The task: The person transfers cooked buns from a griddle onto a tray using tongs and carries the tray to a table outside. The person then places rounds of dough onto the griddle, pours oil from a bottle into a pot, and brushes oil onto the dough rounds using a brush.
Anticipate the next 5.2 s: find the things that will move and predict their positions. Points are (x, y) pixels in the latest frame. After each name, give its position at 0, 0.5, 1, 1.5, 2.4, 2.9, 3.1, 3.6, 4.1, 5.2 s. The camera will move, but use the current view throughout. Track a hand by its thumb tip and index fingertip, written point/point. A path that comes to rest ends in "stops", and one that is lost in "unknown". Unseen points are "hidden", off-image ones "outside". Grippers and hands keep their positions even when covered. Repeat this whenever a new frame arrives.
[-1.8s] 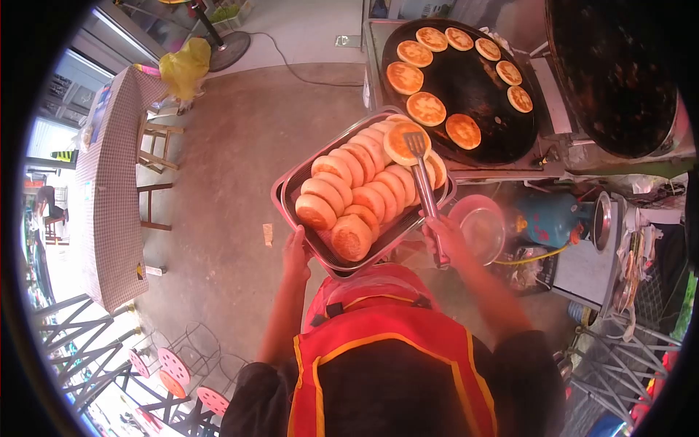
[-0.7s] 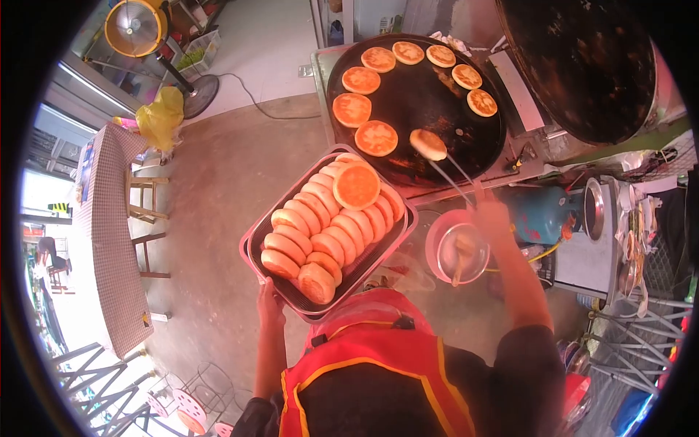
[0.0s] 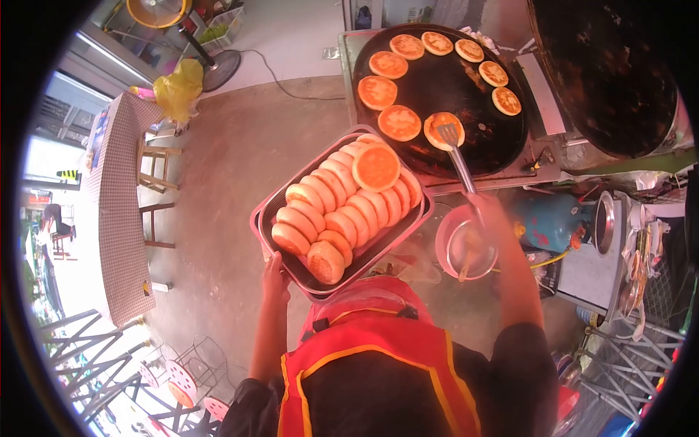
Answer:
metal tongs: (462, 170) (380, 230) (435, 162) (449, 158) (375, 236) (417, 235) (439, 157) (425, 114) (434, 153) (431, 207)
round golden bun: (443, 130) (343, 196) (346, 195) stops
round golden bun: (399, 122) (399, 122) (397, 121) (423, 123) (330, 191) (332, 210) (330, 213) stops
round golden bun: (377, 92) (377, 92) (377, 92) (377, 92) (377, 92) (377, 92) (377, 92) (397, 84) (400, 102) (380, 226)
right hand: (472, 195)/(466, 197) (407, 264)/(403, 253) (446, 173)/(440, 179) (462, 186)/(471, 169) (398, 265)/(391, 260) (450, 261)/(449, 254) (452, 171)/(450, 180) (439, 147)/(446, 132) (444, 166)/(438, 175) (479, 206)/(461, 189)

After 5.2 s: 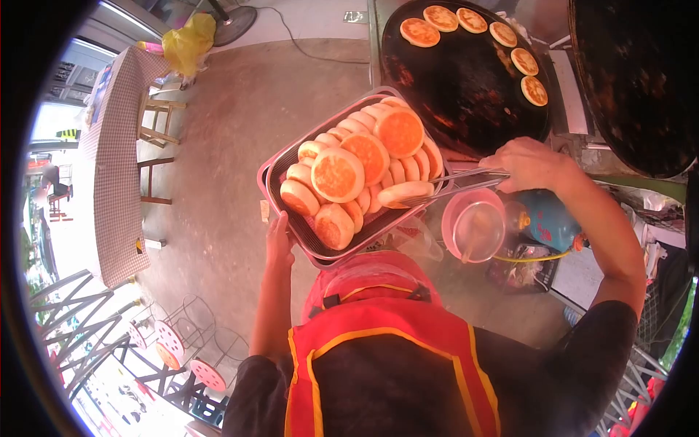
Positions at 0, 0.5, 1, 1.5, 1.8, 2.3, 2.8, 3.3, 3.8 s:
metal tongs: (459, 182) (495, 104) (452, 64) (481, 135) (457, 99) (466, 187) (426, 188) (444, 205) (441, 202)
round golden bun: (419, 33) (419, 33) (424, 25) (437, 65) (439, 57) (402, 158) (376, 211) stops
right hand: (508, 189)/(491, 168) (513, 125)/(508, 129) (449, 75)/(448, 82) (489, 154)/(488, 155) (460, 111)/(454, 115) (517, 222)/(502, 199) (474, 189)/(450, 167) (511, 212)/(485, 184) (500, 206)/(483, 186)

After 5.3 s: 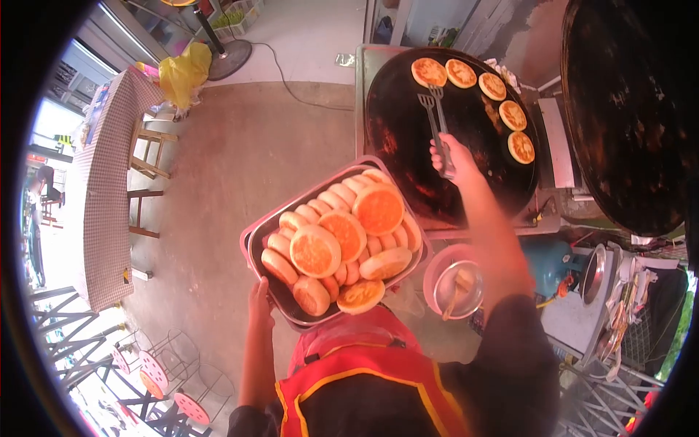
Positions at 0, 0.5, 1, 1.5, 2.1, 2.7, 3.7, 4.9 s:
metal tray of buns: (333, 241) (333, 242) (337, 241) (329, 257) (321, 257) (337, 245) (341, 245) (329, 254)
metal tongs: (439, 129) (453, 137) (436, 164) (392, 240) (334, 323) (516, 210) (506, 236) (378, 299)
round golden bun: (429, 73) (418, 105) (416, 120) (344, 174) (290, 295) (290, 291) (293, 292) (297, 287)
round golden bun: (521, 147) (521, 147) (521, 147) (521, 147) (521, 147) (521, 147) (521, 147) (351, 270)
right hand: (441, 134)/(436, 142) (472, 168)/(480, 147) (439, 177)/(433, 184) (412, 290)/(406, 283) (369, 353)/(364, 332) (517, 214)/(508, 219) (508, 263)/(505, 265) (438, 319)/(419, 294)

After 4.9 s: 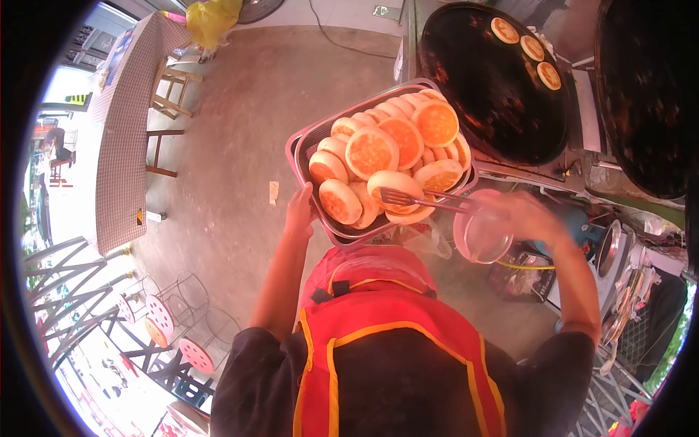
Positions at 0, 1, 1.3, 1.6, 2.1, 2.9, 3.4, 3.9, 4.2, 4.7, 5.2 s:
metal tray of buns: (381, 164) (386, 156) (385, 157) (390, 154) (386, 156) (375, 160) (363, 163) (376, 157) (382, 154) stops
metal tongs: (439, 201) (553, 94) (554, 97) (517, 124) (505, 113) (381, 155) (337, 152) (516, 105) (509, 67) (513, 60) (503, 112)
round golden bun: (435, 123) (420, 134) (422, 133) (431, 127) (431, 126) (432, 122) (420, 118) (435, 122) (433, 130) (432, 131) (434, 126)
round golden bun: (401, 142) (385, 154) (386, 153) (394, 146) (395, 146) (400, 137) (390, 133) (402, 142) (397, 150) (395, 151) (399, 144)
round golden bun: (372, 153) (356, 165) (358, 164) (366, 158) (366, 158) (373, 158) (368, 153) (374, 155) (368, 162) (366, 162) (370, 157)
round golden bun: (438, 176) (427, 184) (427, 183) (435, 178) (435, 178) hidden hidden (439, 175) stops
round golden bun: (505, 31) (505, 31) (505, 31) (505, 31) (505, 31) (505, 31) (505, 31) (505, 31) (505, 31) (500, 28) (478, 53)
round golden bun: (549, 75) (554, 70) (545, 61) (498, 82) (497, 76) (324, 136) (286, 149) (312, 144) stops
round golden bun: (394, 191) (406, 183) (406, 183) (414, 178) (409, 180) (388, 183) (360, 188) (395, 174) (409, 175) stops
right hand: (497, 225)/(480, 197) (552, 94)/(548, 99) (551, 120)/(553, 119) (539, 165)/(546, 141) (506, 127)/(500, 127) (418, 182)/(422, 193) (353, 160)/(371, 176) (524, 124)/(518, 132) (512, 68)/(505, 75) (519, 90)/(526, 85) (515, 134)/(509, 141)

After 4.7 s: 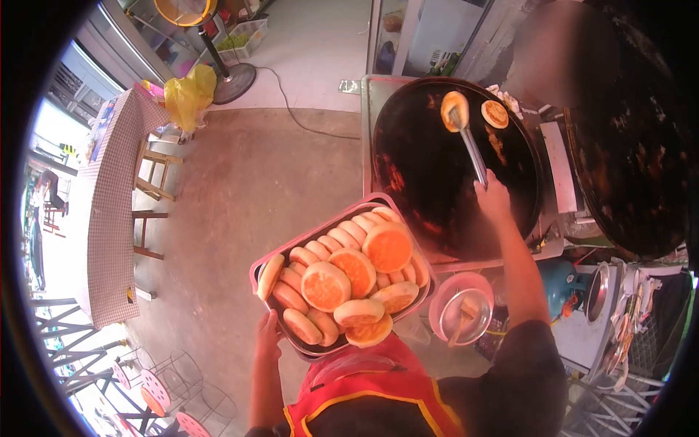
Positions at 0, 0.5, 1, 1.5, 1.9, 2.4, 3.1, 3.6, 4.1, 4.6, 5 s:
metal tray of buns: (341, 275) (343, 279) (336, 284) (333, 291) (332, 289) (329, 291) (338, 282) (347, 273) stops
metal tongs: (471, 149) (457, 225) (437, 236) (358, 357) (348, 331) (326, 316) (443, 253) (496, 149) (482, 160) (453, 206) (446, 210)
round golden bun: (454, 111) (426, 162) (394, 193) (290, 356) (283, 321) (260, 312) (299, 272) stops
round golden bun: (495, 114) (495, 114) (495, 114) (495, 114) (495, 114) (495, 114) (495, 114) (494, 114) (451, 120) (426, 146) (421, 152)
right hand: (478, 183)/(486, 175) (470, 249)/(465, 254) (449, 278)/(442, 264) (404, 386)/(395, 366) (379, 369)/(379, 364) (354, 342)/(367, 350) (460, 293)/(457, 296) (497, 150)/(491, 159) (493, 193)/(502, 177) (465, 221)/(458, 229) (456, 243)/(454, 252)

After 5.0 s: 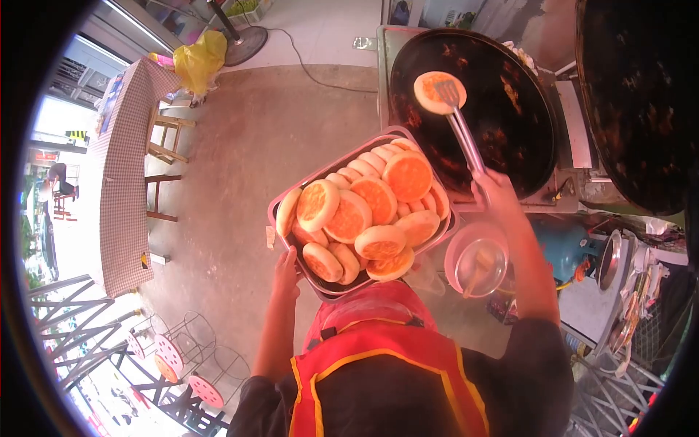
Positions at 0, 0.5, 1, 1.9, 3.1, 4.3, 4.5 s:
metal tray of buns: (364, 211) (360, 216) (365, 215) (369, 213) (336, 234) outside outside
metal tongs: (465, 140) (453, 224) (516, 271) hidden hidden hidden hidden
round golden bun: (375, 200) (373, 197) (365, 194) (351, 200) (341, 237) outside outside
round golden bun: (347, 215) (349, 213) (337, 211) (327, 216) (310, 229) outside outside
round golden bun: (417, 227) (417, 226) (408, 221) (393, 227) (355, 288) outside outside
round golden bun: (391, 264) (391, 262) (383, 259) (374, 265) (311, 296) outside outside
round golden bun: (322, 262) (323, 259) (316, 258) (317, 264) (263, 244) outside outside
round golden bun: (317, 204) (317, 201) (308, 198) (303, 203) (295, 197) outside outside
round golden bun: (439, 92) (414, 190) (408, 176) (387, 179) (387, 265) outside outside
round golden bun: (288, 212) (288, 210) (282, 207) (285, 211) (271, 180) outside outside
round golden bun: (380, 241) (381, 237) (370, 235) (355, 242) (314, 273) outside outside
left hand: (292, 247)/(299, 248) (293, 246)/(299, 247) (290, 245)/(299, 243) (299, 247)/(304, 243) (251, 208)/(260, 210) outside outside
right hand: (476, 172)/(474, 182) (475, 260)/(472, 255) (506, 306)/(506, 299) (473, 266)/(482, 274) (422, 290)/(411, 284) outside outside

